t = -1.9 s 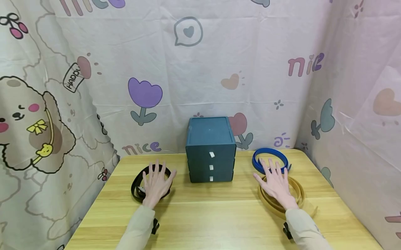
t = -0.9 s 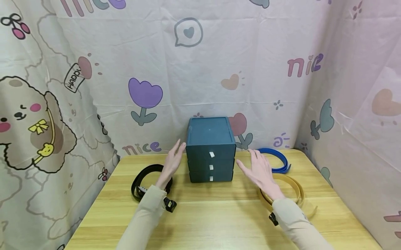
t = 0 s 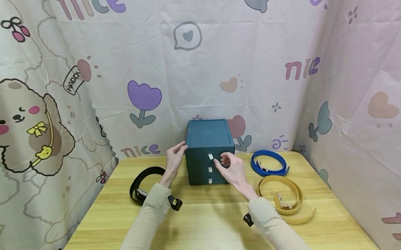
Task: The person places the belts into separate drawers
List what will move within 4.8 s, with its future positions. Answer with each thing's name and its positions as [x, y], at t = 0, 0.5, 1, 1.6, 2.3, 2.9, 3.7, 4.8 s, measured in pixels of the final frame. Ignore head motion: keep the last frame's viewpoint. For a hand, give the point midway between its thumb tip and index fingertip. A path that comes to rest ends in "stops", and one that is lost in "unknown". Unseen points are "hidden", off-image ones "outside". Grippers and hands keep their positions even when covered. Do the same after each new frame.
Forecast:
teal top drawer with white pull tab: [210, 155] [210, 154] [210, 155] [211, 156] [211, 158] [211, 160] [211, 161] [211, 165]
right hand: [213, 161] [207, 160] [206, 159] [206, 162] [206, 168] [207, 174] [208, 175] [207, 185]

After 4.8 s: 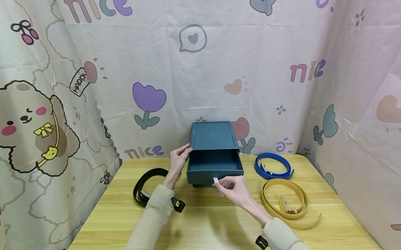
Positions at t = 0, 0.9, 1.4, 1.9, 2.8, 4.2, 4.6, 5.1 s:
right hand: [211, 188] [212, 197] [212, 201] [213, 204] [228, 216] [287, 217] stops

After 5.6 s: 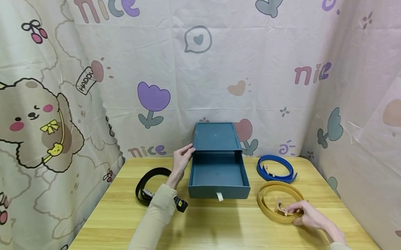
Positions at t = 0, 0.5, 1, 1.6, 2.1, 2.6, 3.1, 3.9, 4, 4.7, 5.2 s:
yellow belt: [281, 201] [281, 199] [284, 194] [286, 181] [284, 165] [270, 153] [249, 154] [234, 163] [233, 163] [221, 170] [218, 170]
right hand: [288, 222] [285, 214] [286, 206] [289, 192] [286, 174] [273, 162] [252, 162] [236, 172] [235, 173] [221, 177] [218, 177]

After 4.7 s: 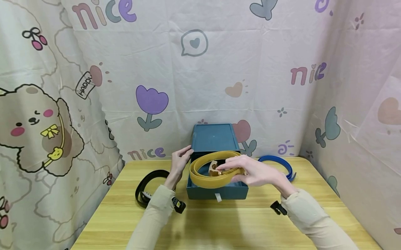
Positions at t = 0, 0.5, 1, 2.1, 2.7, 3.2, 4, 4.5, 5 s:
right hand: [218, 177] [216, 177] [220, 179] [220, 178] [222, 181] stops

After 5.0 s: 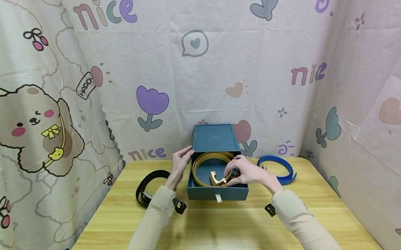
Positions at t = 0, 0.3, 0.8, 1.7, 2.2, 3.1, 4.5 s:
right hand: [223, 183] [221, 179] [221, 172] [216, 202] [212, 208] [214, 205] [214, 192]

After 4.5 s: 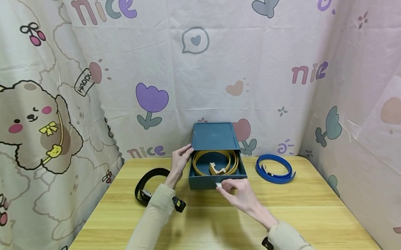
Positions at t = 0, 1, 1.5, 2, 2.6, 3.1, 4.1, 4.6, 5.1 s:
teal top drawer with white pull tab: [217, 170] [217, 166] [216, 165] [216, 164] [216, 162] [216, 161] stops
right hand: [214, 191] [213, 182] [212, 179] [212, 176] [211, 173] [211, 171] [211, 167] stops

